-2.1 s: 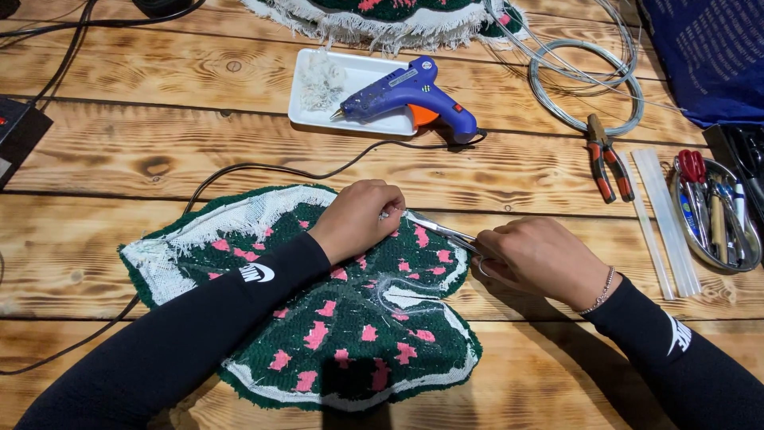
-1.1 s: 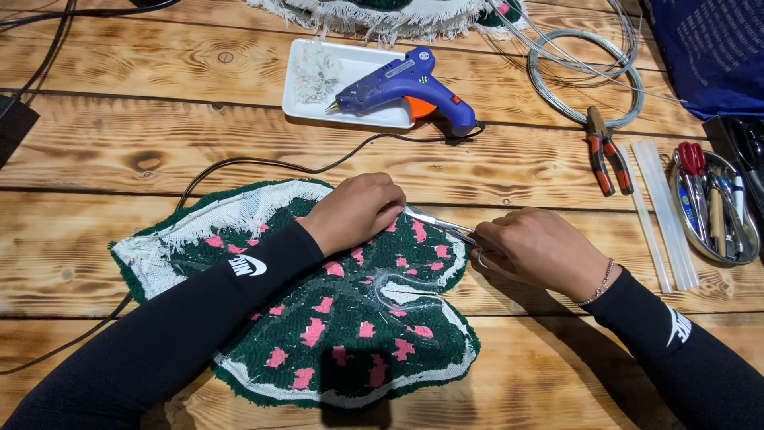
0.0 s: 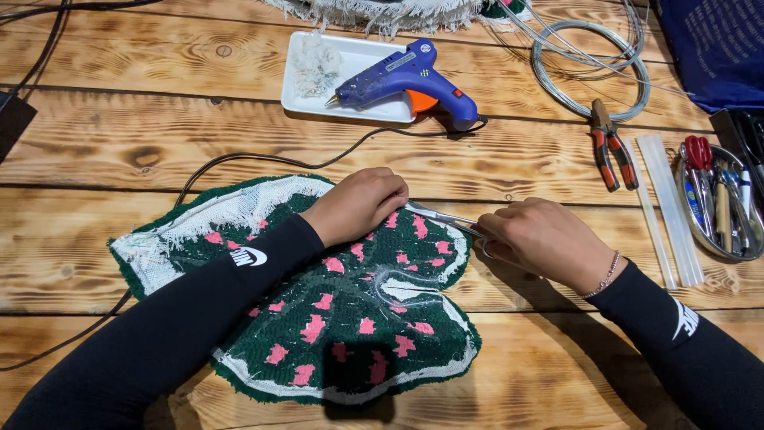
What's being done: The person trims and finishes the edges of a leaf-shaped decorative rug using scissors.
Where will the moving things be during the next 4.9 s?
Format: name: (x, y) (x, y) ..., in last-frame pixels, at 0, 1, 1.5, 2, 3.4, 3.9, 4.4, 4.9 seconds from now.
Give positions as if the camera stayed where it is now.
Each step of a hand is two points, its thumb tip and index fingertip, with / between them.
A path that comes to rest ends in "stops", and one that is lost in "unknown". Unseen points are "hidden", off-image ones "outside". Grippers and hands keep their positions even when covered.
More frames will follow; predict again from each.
silver metal scissors: (451, 221) (452, 205) (453, 197) (449, 200) (447, 208) stops
left hand: (404, 203)/(397, 198) (404, 197)/(399, 195) (406, 199)/(400, 198) (407, 200)/(398, 199) (405, 198)/(398, 199) (402, 197)/(398, 200) (385, 199)/(382, 196) (324, 62)/(319, 67)
right hand: (486, 248)/(489, 233) (489, 227)/(481, 205) (493, 208)/(473, 187) (486, 213)/(476, 194) (483, 227)/(473, 208) (480, 222)/(472, 211) (472, 226)/(468, 207) (470, 228)/(470, 210)

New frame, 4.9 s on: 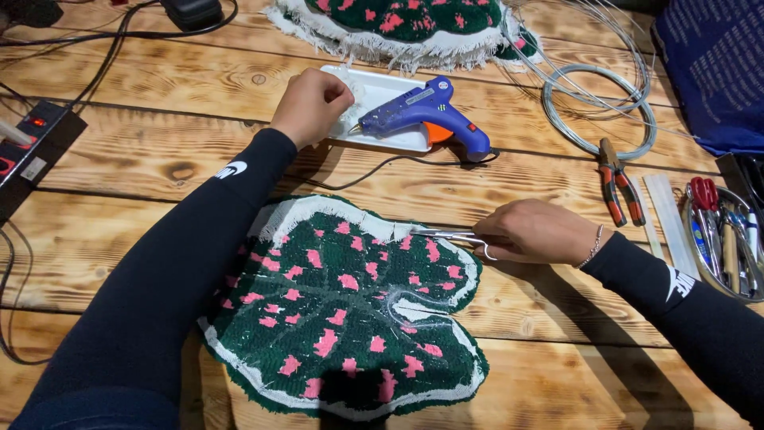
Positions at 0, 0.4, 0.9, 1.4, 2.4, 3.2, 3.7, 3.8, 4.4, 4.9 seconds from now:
left hand: (352, 95)/(346, 99) (345, 99)/(330, 101) (409, 249)/(397, 227) (405, 219)/(398, 217) (408, 219)/(405, 216) (407, 222)/(405, 219) (409, 220)/(405, 218) (410, 220)/(406, 219) (407, 222)/(403, 217) (400, 219)/(395, 214)

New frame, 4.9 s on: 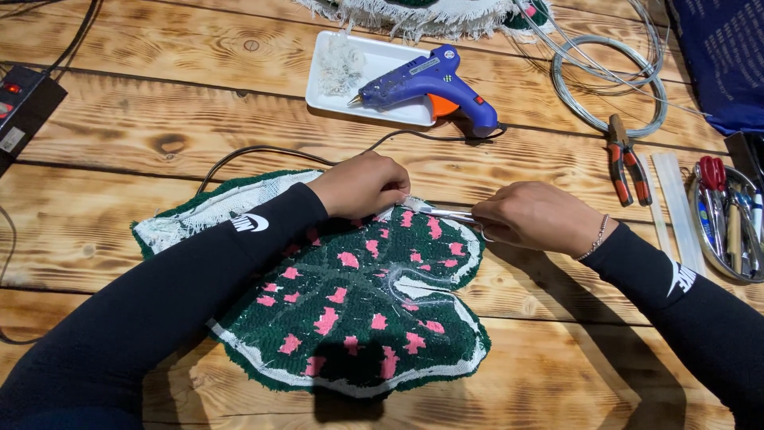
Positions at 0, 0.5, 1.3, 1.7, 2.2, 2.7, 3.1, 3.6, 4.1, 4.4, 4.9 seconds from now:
small white fabric scrap: (415, 203) (415, 203) (416, 204) (412, 203) (415, 207) (416, 207) (415, 204) (416, 202) (416, 201) (415, 201) (416, 187)

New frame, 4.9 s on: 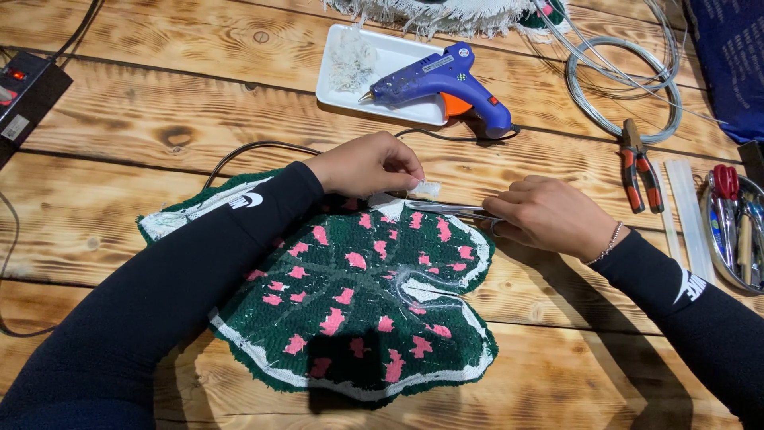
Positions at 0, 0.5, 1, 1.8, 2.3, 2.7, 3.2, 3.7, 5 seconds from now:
silver metal scissors: (458, 210) (457, 211) (454, 210) (453, 212) (455, 211) (454, 212) (471, 194) (475, 164) (479, 166)
small white fabric scrap: (426, 188) (426, 180) (426, 175) (379, 188) (397, 185) (395, 183) (392, 181) hidden hidden
left hand: (413, 187)/(415, 184) (414, 178)/(417, 179) (414, 169)/(418, 171) (388, 211)/(388, 199) (404, 200)/(400, 187) (405, 189)/(399, 191) (401, 165)/(396, 172) (376, 30)/(369, 42) (430, 205)/(420, 197)
right hand: (497, 231)/(493, 210) (494, 237)/(487, 216) (483, 237)/(478, 225) (483, 237)/(474, 222) (486, 236)/(471, 221) (482, 239)/(471, 229) (498, 224)/(488, 221) (474, 198)/(459, 196) (474, 201)/(462, 200)

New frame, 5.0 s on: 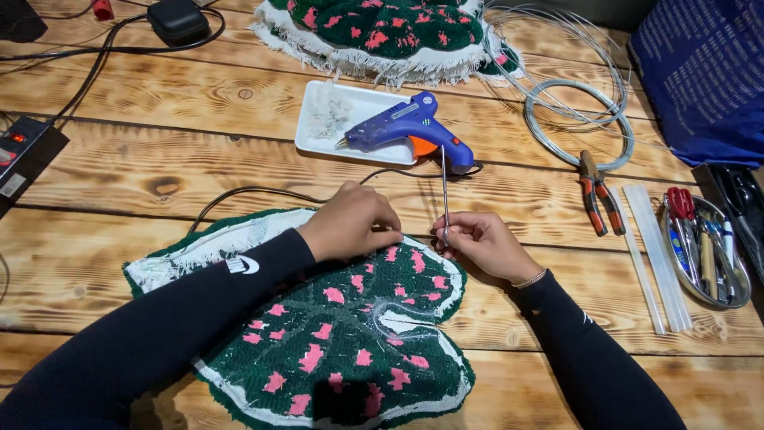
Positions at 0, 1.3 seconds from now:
left hand: (399, 239)/(391, 232) (325, 89)/(317, 93)

